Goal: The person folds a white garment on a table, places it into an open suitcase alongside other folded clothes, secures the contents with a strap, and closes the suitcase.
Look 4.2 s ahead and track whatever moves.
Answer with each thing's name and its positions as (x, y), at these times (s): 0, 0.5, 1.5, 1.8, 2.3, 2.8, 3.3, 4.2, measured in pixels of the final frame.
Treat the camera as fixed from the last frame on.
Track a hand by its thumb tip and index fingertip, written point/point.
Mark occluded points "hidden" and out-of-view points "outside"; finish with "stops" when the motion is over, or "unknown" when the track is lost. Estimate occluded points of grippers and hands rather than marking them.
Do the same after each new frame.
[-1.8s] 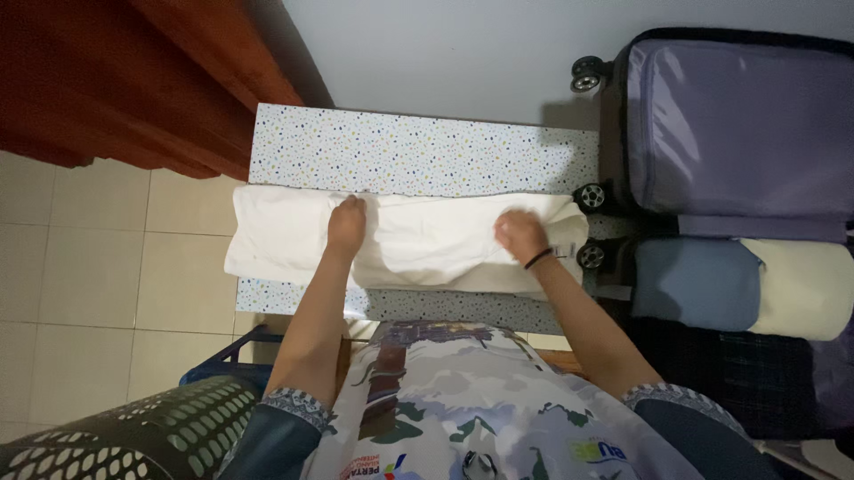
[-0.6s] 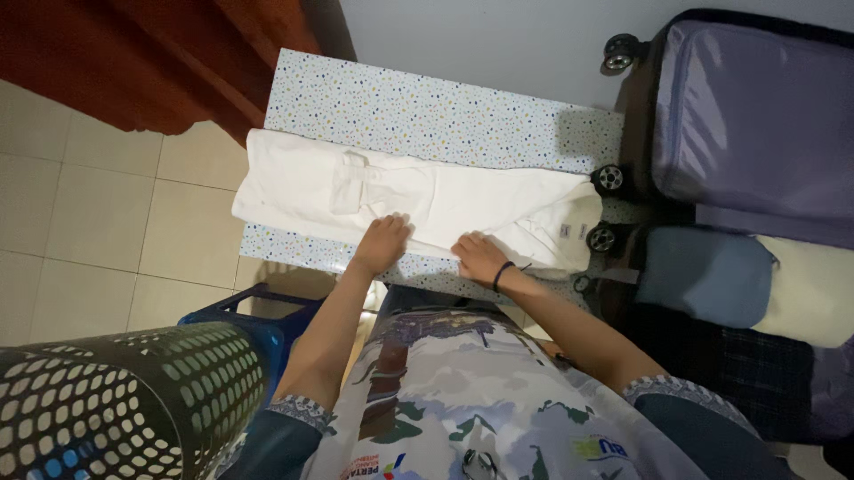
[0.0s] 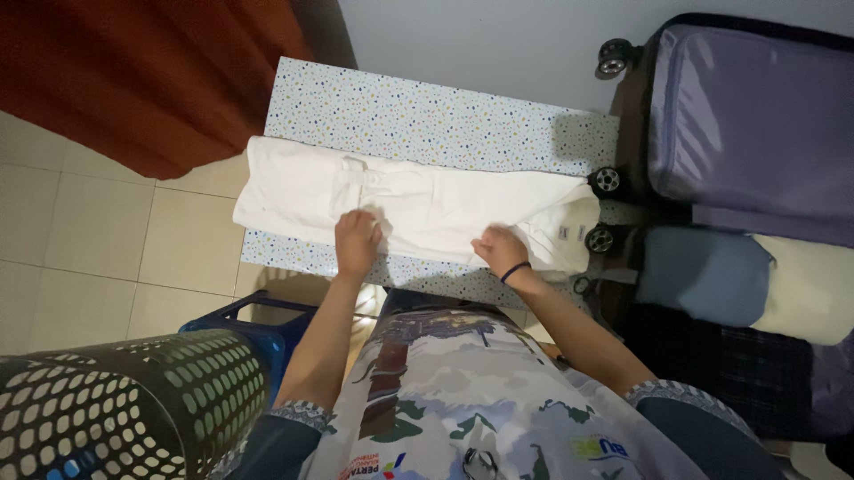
white garment: (416, 208) (416, 212) (418, 219) (418, 218) (413, 215) (407, 208) (408, 199) (434, 204)
left hand: (377, 231)/(372, 223) (376, 229)/(373, 238) (415, 259)/(422, 238) (406, 264)/(417, 245) (412, 253)/(404, 212) (438, 243)/(449, 202) (506, 200)/(515, 180) (529, 171)/(533, 153)
right hand: (473, 244)/(488, 247) (474, 242)/(474, 248) (495, 238)/(493, 251) (495, 250)/(491, 265) (497, 240)/(513, 204) (515, 230)/(526, 211) (543, 239)/(565, 223) (545, 228)/(552, 238)

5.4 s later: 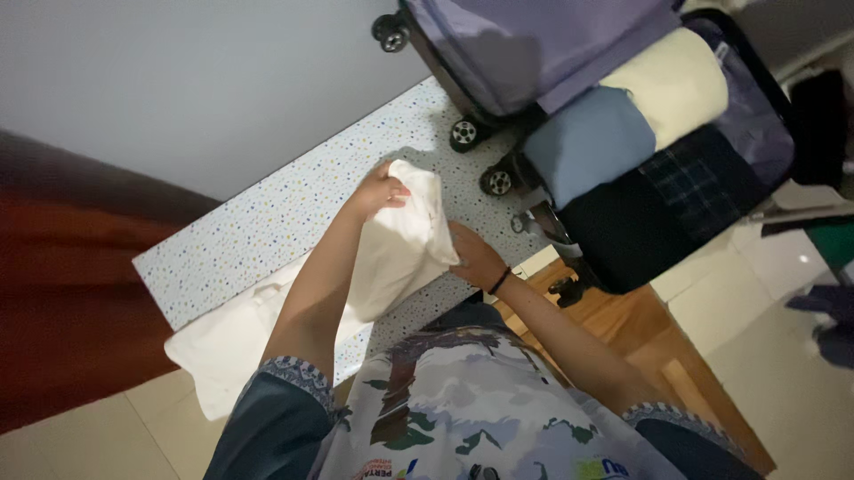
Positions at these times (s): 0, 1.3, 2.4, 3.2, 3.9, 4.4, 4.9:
white garment: (358, 277) (334, 293) (337, 302) (344, 293) (365, 294) (349, 301) (344, 309)
left hand: (398, 183)/(398, 167) (382, 225)/(376, 221) (436, 291)/(403, 257) (426, 273)/(407, 244) (433, 248)/(417, 221) (382, 269)/(375, 254) (376, 284)/(354, 271)
right hand: (449, 267)/(437, 235) (443, 273)/(412, 266) (435, 243)/(438, 206) (453, 233)/(454, 229) (451, 247)/(459, 234) (415, 278)/(403, 264) (407, 300)/(387, 270)

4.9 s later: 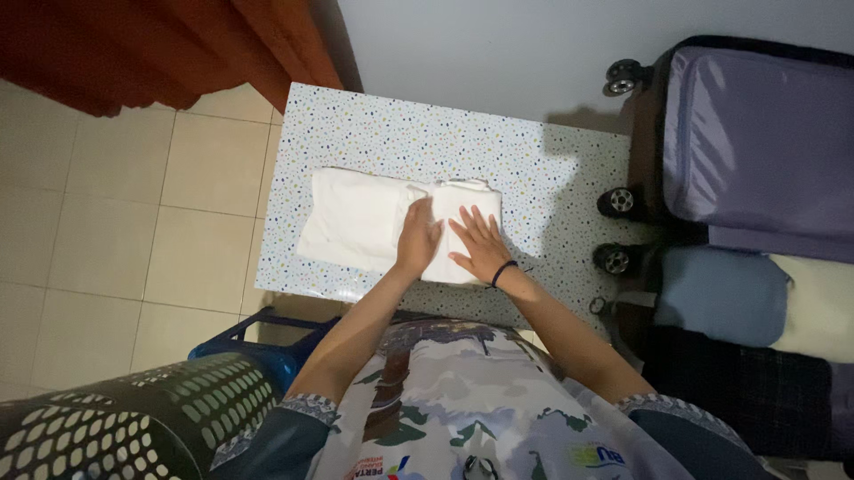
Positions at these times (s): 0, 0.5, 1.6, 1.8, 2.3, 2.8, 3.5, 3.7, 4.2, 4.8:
white garment: (398, 227) (400, 229) (400, 234) (391, 238) (375, 245) (373, 249) (383, 247) (384, 249) (377, 260) (405, 230)
left hand: (439, 225)/(429, 201) (441, 253)/(441, 223) (450, 245)/(437, 211) (440, 239)/(427, 210) (386, 245)/(377, 215) (360, 252)/(347, 221) (365, 264)/(361, 234) (361, 261)/(328, 229) (354, 252)/(328, 242) (384, 221)/(365, 208)
right hand: (451, 256)/(452, 221) (462, 253)/(467, 223) (473, 235)/(478, 231) (458, 236)/(461, 229) (407, 263)/(401, 238) (381, 274)/(377, 242) (411, 248)/(430, 219) (418, 240)/(421, 243) (409, 246)/(407, 257) (425, 228)/(425, 225)

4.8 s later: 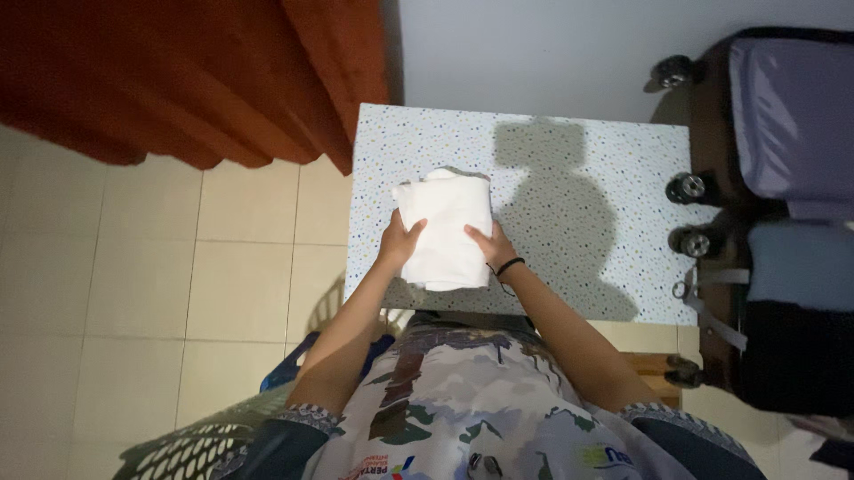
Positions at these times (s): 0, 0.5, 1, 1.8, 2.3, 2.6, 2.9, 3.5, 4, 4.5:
white garment: (444, 231) (519, 199) (642, 204) (802, 298) (830, 333) (853, 327) outside outside outside outside
left hand: (424, 223)/(405, 212) (503, 184)/(481, 148) (632, 193)/(630, 151) (806, 285)/(822, 243) (833, 314)/outside outside outside outside outside outside
right hand: (465, 228)/(464, 226) (541, 205)/(560, 194) (662, 215)/(688, 206) (818, 325)/(851, 333) (849, 359)/outside outside outside outside outside outside

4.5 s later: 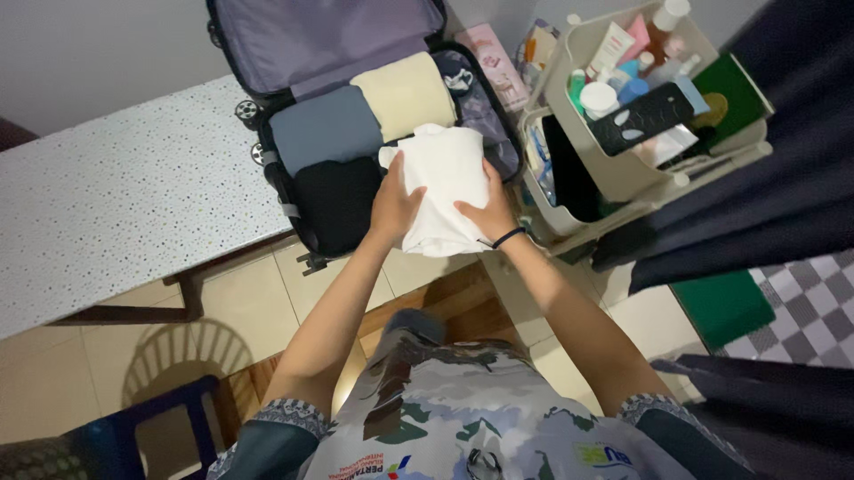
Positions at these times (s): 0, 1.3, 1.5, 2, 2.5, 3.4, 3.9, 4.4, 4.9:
white garment: (442, 189) (402, 201) (398, 208) (387, 218) (367, 213) (372, 218) (406, 213) (411, 210) (394, 216)
open black suitcase with purple lining: (350, 79) (350, 79) (350, 79) (350, 79) (350, 79) (350, 79) (350, 79) (350, 79) (335, 128)
left hand: (425, 187)/(396, 147) (395, 239)/(382, 204) (387, 254)/(374, 215) (384, 265)/(378, 197) (361, 214)/(367, 205) (352, 205)/(352, 195) (390, 196)/(384, 180) (404, 207)/(395, 193) (385, 208)/(380, 201)
right hand: (457, 204)/(483, 157) (412, 224)/(441, 162) (408, 236)/(438, 170) (413, 206)/(426, 184) (379, 223)/(368, 193) (387, 207)/(403, 189) (412, 197)/(422, 170) (446, 172)/(433, 181) (466, 184)/(478, 162)

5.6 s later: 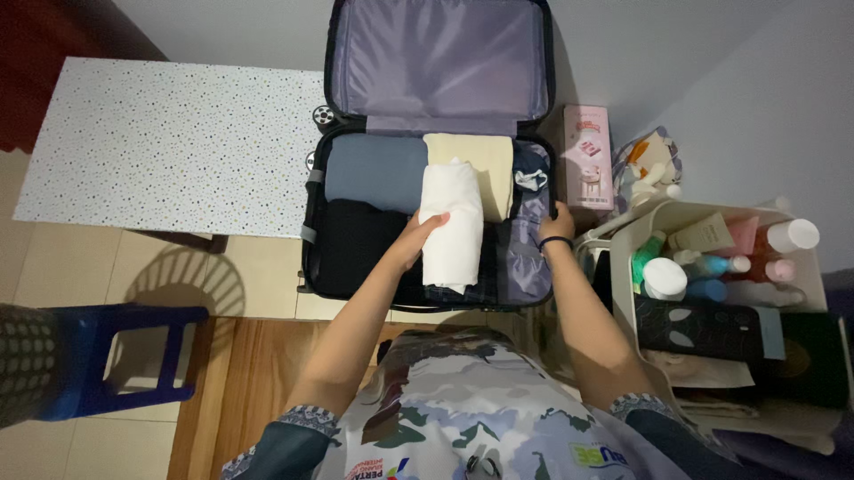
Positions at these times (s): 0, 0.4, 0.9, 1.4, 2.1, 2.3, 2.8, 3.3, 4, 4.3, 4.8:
white garment: (451, 227) (444, 225) (440, 223) (437, 221) (430, 223) (430, 222) (428, 221) (441, 219) (494, 220) (491, 232) (499, 238)
gray suitcase strap: hidden hidden hidden hidden (487, 226) (486, 225) (493, 223) (563, 194) (532, 176) stops
left hand: (446, 214)/(442, 205) (440, 214)/(440, 203) (434, 210)/(436, 202) (431, 208)/(432, 202) (422, 213)/(419, 204) (423, 212)/(419, 204) (420, 211)/(421, 200) (434, 208)/(433, 199) (483, 210)/(473, 194) (476, 218)/(476, 205) (483, 249)/(489, 201)
right hand: (549, 213)/(552, 199) (546, 217)/(550, 204) (540, 221)/(548, 208) (534, 215)/(546, 201) (477, 228)/(478, 223) (475, 230)/(482, 218) (481, 244)/(488, 241) (571, 190)/(572, 192) (518, 208)/(537, 183) (492, 228)/(507, 190) (495, 248)/(500, 198)

